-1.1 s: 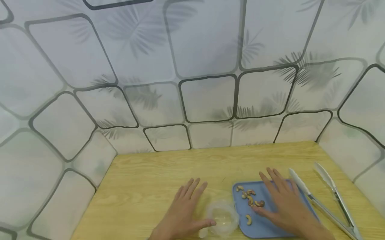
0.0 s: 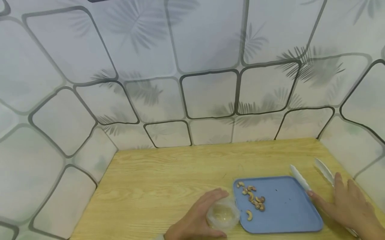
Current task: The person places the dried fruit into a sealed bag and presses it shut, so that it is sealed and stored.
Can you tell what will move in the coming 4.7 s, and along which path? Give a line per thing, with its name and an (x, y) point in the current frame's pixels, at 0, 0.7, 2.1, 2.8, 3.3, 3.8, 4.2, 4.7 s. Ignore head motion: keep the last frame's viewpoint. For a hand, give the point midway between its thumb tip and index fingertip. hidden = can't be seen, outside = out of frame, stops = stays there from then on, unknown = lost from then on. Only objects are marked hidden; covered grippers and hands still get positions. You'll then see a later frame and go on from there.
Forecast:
metal tongs with white tips: (328, 196) (328, 196) (291, 191) (288, 196) (286, 195) (285, 192) (274, 193) (258, 198)
small clear plastic cup: (223, 215) (219, 209) (218, 206) stops
brown cashew pieces: (251, 189) (251, 189) (251, 189) (251, 189) (250, 188) (245, 181) (235, 183) (219, 194)
left hand: (226, 214) (224, 206) stops
right hand: (323, 182) (323, 192) (286, 188) (283, 196) (282, 195) (281, 193) (271, 194) (255, 199)

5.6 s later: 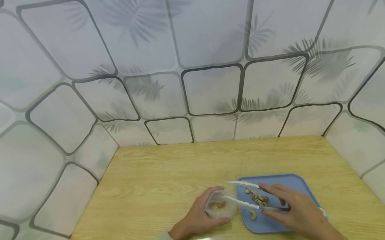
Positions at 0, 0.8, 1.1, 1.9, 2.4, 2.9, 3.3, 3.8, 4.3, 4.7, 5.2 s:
metal tongs with white tips: (266, 200) (278, 197) (279, 197) (280, 198) (280, 196) (276, 196) (268, 197) (257, 203) (258, 201) (265, 196) (271, 195)
tan cashew pieces: (248, 191) (248, 191) (248, 191) (248, 191) (246, 187) (241, 185) (232, 187) (222, 198) (218, 208) (219, 209) hidden
right hand: (260, 199) (270, 196) (273, 198) (274, 198) (273, 197) (270, 195) (262, 196) (252, 203) (253, 201) (259, 195) (265, 195)

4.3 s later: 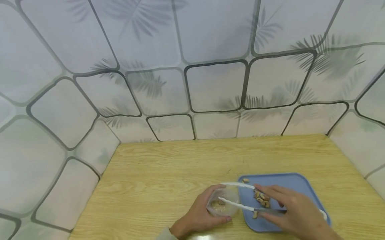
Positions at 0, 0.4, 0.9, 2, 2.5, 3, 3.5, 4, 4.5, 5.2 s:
metal tongs with white tips: (260, 201) (268, 196) (274, 195) (280, 195) (281, 193) (282, 189) (276, 190) (265, 199) (260, 203) (264, 201)
small cashew: (245, 180) (245, 180) (245, 180) (245, 180) (243, 180) (242, 173) (234, 174) (222, 191) (220, 196) (221, 204)
right hand: (255, 201) (262, 195) (267, 194) (273, 193) (274, 192) (275, 187) (271, 189) (260, 198) (256, 202) (258, 200)

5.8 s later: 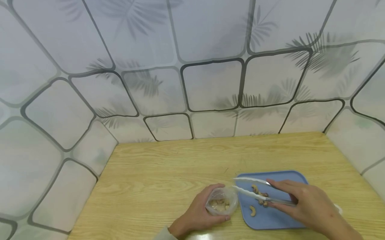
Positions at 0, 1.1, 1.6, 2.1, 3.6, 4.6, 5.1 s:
metal tongs with white tips: (273, 193) (293, 208) (292, 210) (292, 206) (289, 200) (265, 200) (267, 197)
large pale cashew: (253, 211) (253, 211) (254, 211) (252, 209) (248, 196) (221, 206) (222, 208)
right hand: (268, 193) (288, 208) (288, 210) (288, 206) (283, 200) (263, 201) (264, 198)

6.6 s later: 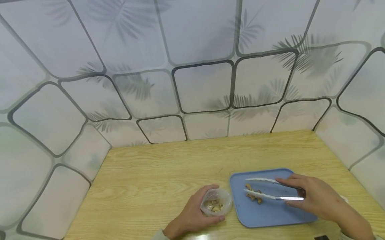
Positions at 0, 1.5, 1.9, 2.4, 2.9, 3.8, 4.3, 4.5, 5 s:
metal tongs with white tips: (283, 191) (283, 188) (280, 187) (271, 189) (262, 191) (256, 195) (268, 190) (279, 194) (289, 199)
golden cashew: (248, 187) (245, 182) (241, 180) (233, 184) (223, 187) (212, 204) (212, 205) (212, 205) hidden
right hand: (278, 192) (277, 190) (276, 189) (268, 191) (260, 192) (252, 196) (265, 190) (276, 194) (286, 199)

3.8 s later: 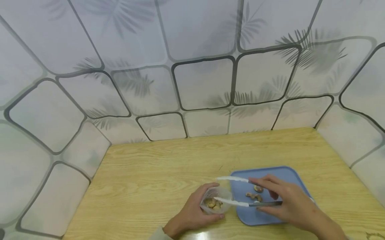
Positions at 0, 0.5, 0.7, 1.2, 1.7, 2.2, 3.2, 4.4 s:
metal tongs with white tips: (257, 193) (269, 189) (279, 192) (290, 197) (294, 201) (294, 201) (276, 202) (258, 204)
dark brown cashew: (258, 189) (258, 189) (258, 189) (258, 189) (260, 188) (259, 186) (237, 189) (216, 201)
right hand: (253, 194) (266, 188) (276, 193) (287, 198) (291, 202) (293, 202) (275, 203) (254, 205)

